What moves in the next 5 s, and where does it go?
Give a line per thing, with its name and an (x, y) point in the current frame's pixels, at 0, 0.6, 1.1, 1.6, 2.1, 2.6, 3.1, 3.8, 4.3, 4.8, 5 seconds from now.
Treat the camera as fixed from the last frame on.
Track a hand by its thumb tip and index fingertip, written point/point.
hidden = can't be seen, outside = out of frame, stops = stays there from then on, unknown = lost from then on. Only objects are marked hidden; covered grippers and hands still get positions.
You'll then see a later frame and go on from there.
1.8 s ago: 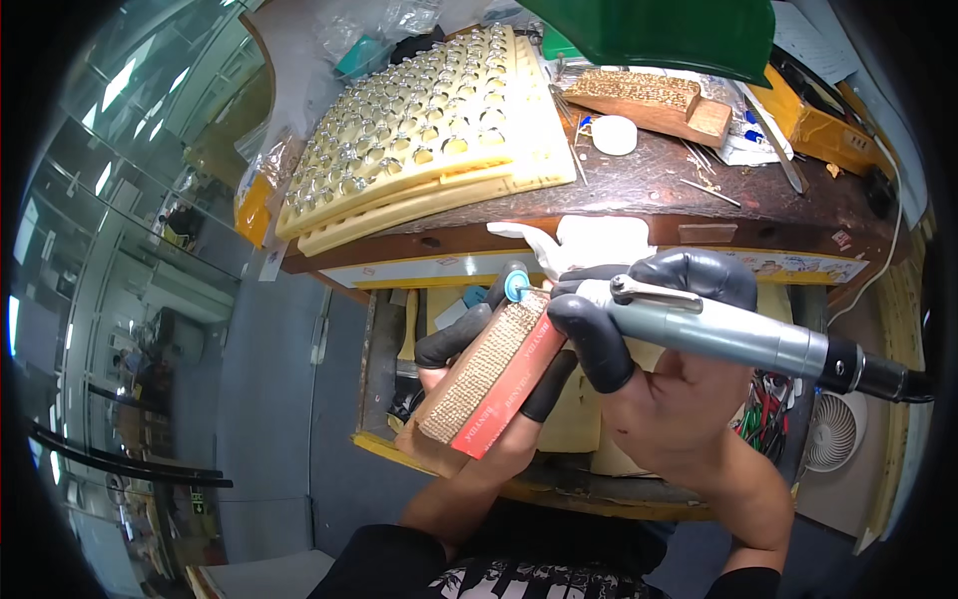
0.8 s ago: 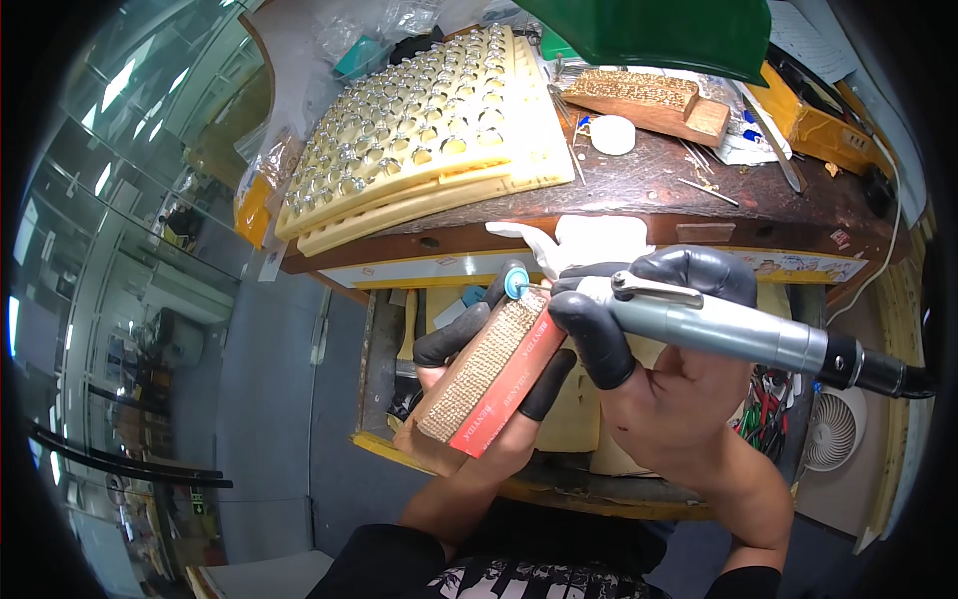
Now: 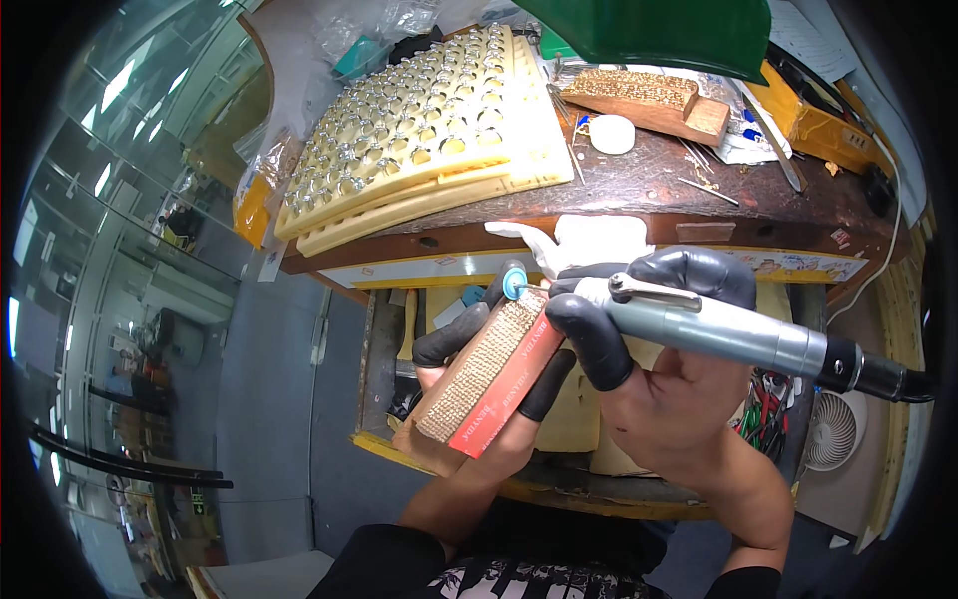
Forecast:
left hand: (553, 373)/(475, 317) (551, 362)/(522, 324) (559, 361)/(498, 301) (557, 360)/(518, 312) (559, 358)/(529, 313) (559, 361)/(525, 310) (560, 359)/(534, 313) (560, 365)/(535, 312) (563, 359)/(544, 315) (560, 363)/(529, 314) (559, 359)/(527, 314)

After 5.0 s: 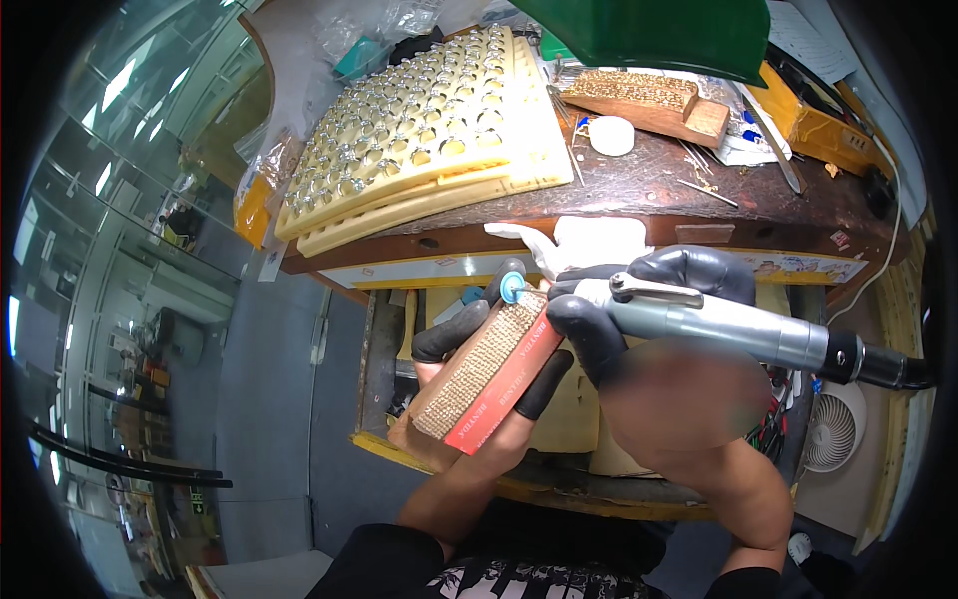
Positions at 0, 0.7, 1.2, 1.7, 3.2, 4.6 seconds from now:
silver rotary handpiece with blue wheel: (718, 326) (718, 327) (728, 319) (718, 319) (718, 319) (731, 311)
left hand: (559, 361)/(527, 316) (557, 357)/(522, 314) (554, 362)/(521, 315) (549, 360)/(518, 317) (558, 359)/(524, 317) (575, 379)/(518, 307)
right hand: (561, 327)/(593, 302) (562, 328)/(594, 305) (575, 317)/(600, 295) (564, 322)/(583, 298) (564, 323)/(592, 296) (597, 313)/(619, 287)

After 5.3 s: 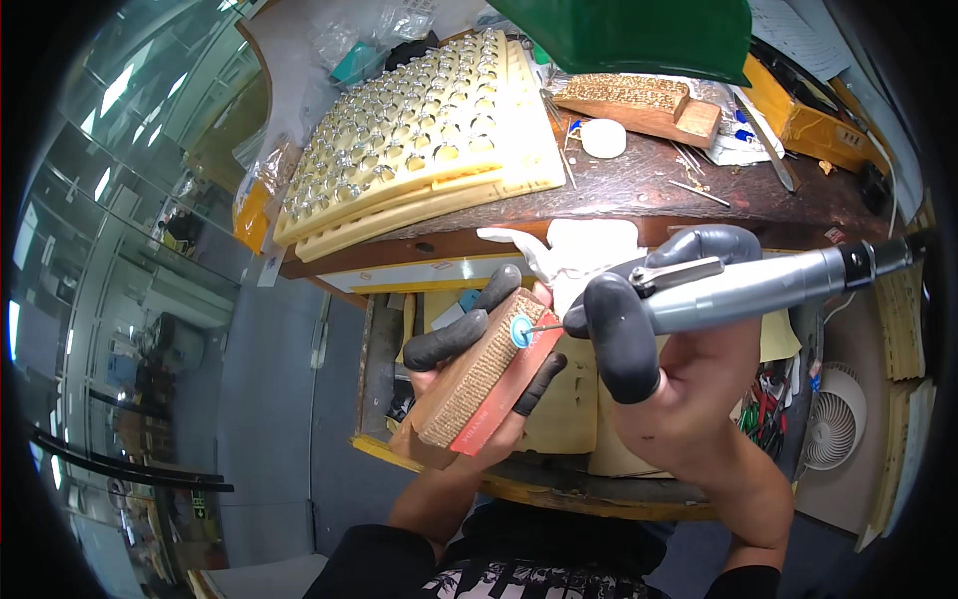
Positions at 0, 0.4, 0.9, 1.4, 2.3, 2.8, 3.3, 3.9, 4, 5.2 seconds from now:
silver rotary handpiece with blue wheel: (729, 292) (722, 277) (719, 274) stops
left hand: (556, 368)/(531, 301) (545, 374)/(486, 320) (541, 380)/(479, 326) (546, 379)/(501, 323) (537, 379)/(485, 325) (542, 387)/(478, 326) (542, 375)/(480, 329) (538, 390)/(490, 329) (539, 389)/(494, 324) (547, 402)/(492, 330)
right hand: (600, 312)/(629, 264) (588, 307)/(625, 233) (586, 310)/(632, 231) (586, 307)/(637, 229) (583, 317)/(628, 238) (578, 319)/(629, 230) (585, 313)/(636, 241) (584, 309)/(638, 245) unknown

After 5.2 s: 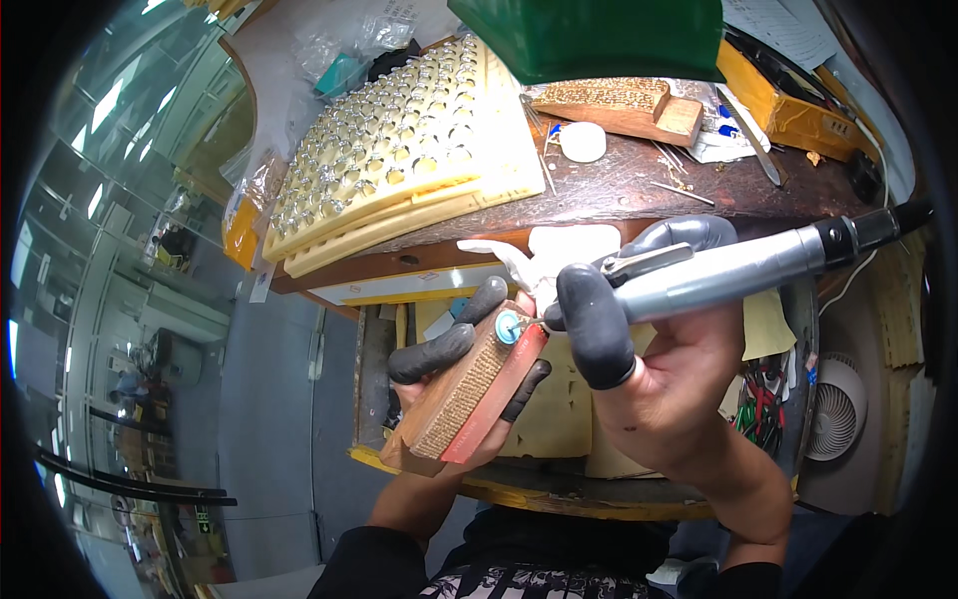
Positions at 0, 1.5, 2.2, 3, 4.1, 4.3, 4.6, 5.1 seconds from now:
silver rotary handpiece with blue wheel: (704, 274) (697, 280) (698, 286) (694, 288) (695, 291) (690, 298) (696, 296) (703, 283)
left hand: (537, 409)/(479, 340) (527, 396)/(495, 318) (526, 379)/(479, 329) (528, 378)/(468, 338) (541, 380)/(503, 313) (541, 378)/(506, 313) (545, 380)/(508, 319) (544, 376)/(518, 313)
right hand: (569, 327)/(613, 247) (567, 317)/(590, 266) (566, 314)/(588, 283) (565, 311)/(581, 295) (564, 314)/(578, 302) (561, 322)/(575, 307) (564, 317)/(579, 303) (570, 312)/(600, 262)

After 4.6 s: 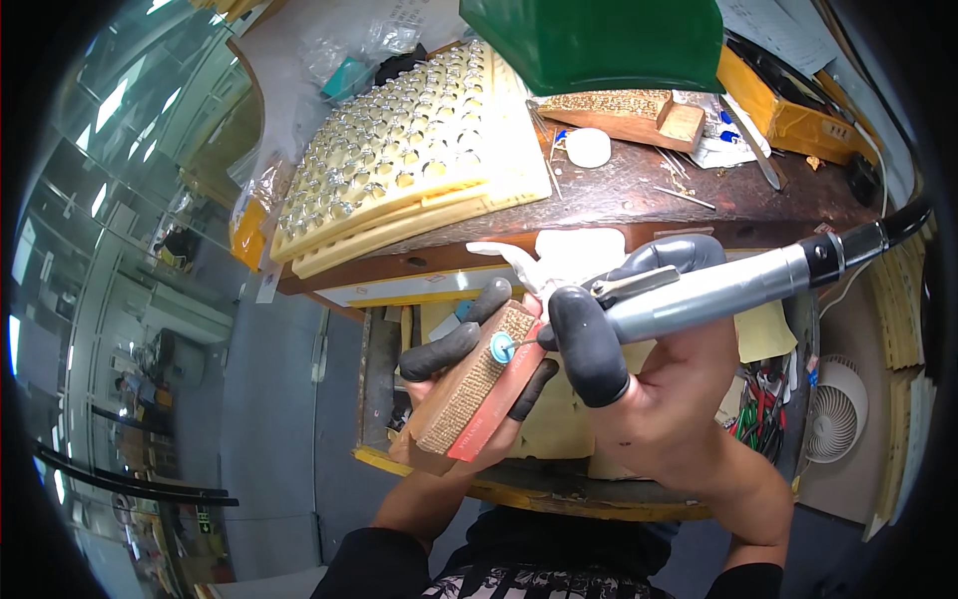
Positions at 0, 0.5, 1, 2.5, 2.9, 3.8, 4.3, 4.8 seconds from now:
wooden block with gold beads and red tape: (473, 385) (468, 382) (471, 382) (470, 388) (469, 381) (420, 374) (369, 427) (380, 423)
silver rotary handpiece with blue wheel: (693, 297) (700, 284) (689, 301) (684, 307) (683, 316) (767, 327) (860, 471) (866, 451)
left hand: (547, 381)/(511, 320) (546, 377)/(520, 315) (545, 377)/(519, 322) (539, 381)/(479, 326) (540, 373)/(518, 316) (491, 359)/(457, 315) (438, 416)/(434, 400) (429, 419)/(424, 394)
right hand: (566, 318)/(580, 304) (571, 313)/(600, 265) (562, 317)/(572, 304) (562, 321)/(576, 308) (561, 333)/(581, 311) (780, 346)/(713, 275) (821, 494)/(837, 462) (854, 486)/(858, 451)

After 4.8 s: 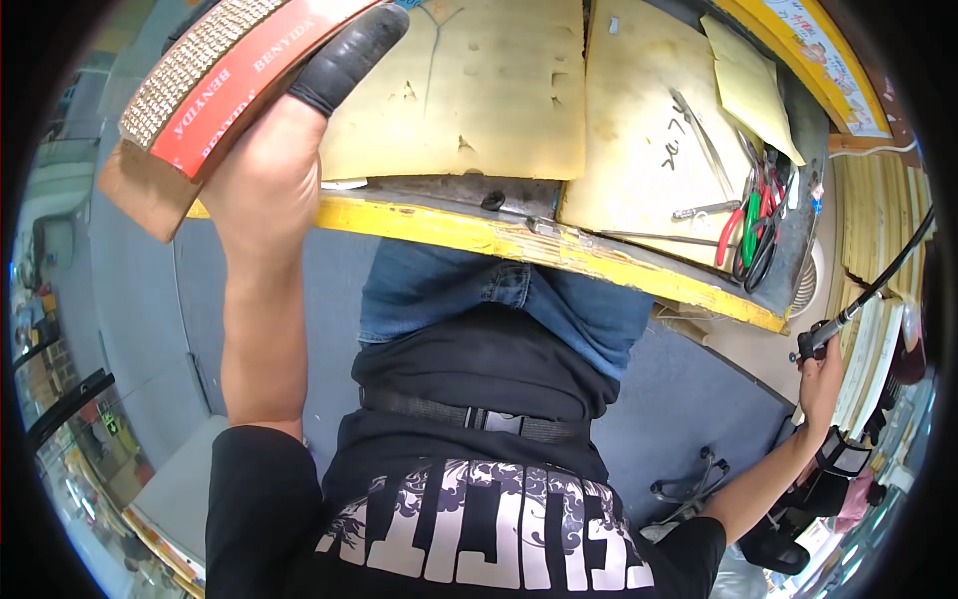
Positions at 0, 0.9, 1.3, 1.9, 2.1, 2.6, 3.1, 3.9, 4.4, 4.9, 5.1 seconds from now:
wooden block with gold beads and red tape: (225, 82) (283, 58) (247, 105) (252, 101) (251, 105) (244, 98) (240, 102) (248, 105) (245, 102) (235, 108) (236, 101)
metal tweezers: (704, 142) (704, 142) (704, 142) (716, 157) (807, 186) (745, 268) (753, 266) (758, 214) (700, 209) (697, 209) (666, 195)
yellow foam pad with black handwriting: (659, 135) (659, 135) (659, 135) (659, 135) (659, 135) (659, 135) (659, 135) (665, 98) (661, 88) stops
left hand: (329, 73)/(336, 8) (342, 46)/outside (310, 100)/(285, 45) (300, 86)/(288, 38) (291, 88)/(290, 43) (296, 82)/(279, 37) (306, 80)/(260, 31) (302, 87)/(285, 32) (291, 85)/(279, 38) (273, 95)/(271, 33) (276, 95)/(281, 30)
right hand: (809, 362)/(815, 329) (781, 261)/(782, 245) (831, 248)/(832, 227) (735, 182)/(745, 167) (766, 202)/(776, 184) (740, 294)/(731, 267) (739, 287)/(728, 267) (741, 235)/(743, 217) (676, 230)/(674, 207) (649, 232)/(646, 202) (636, 214)/(621, 196)

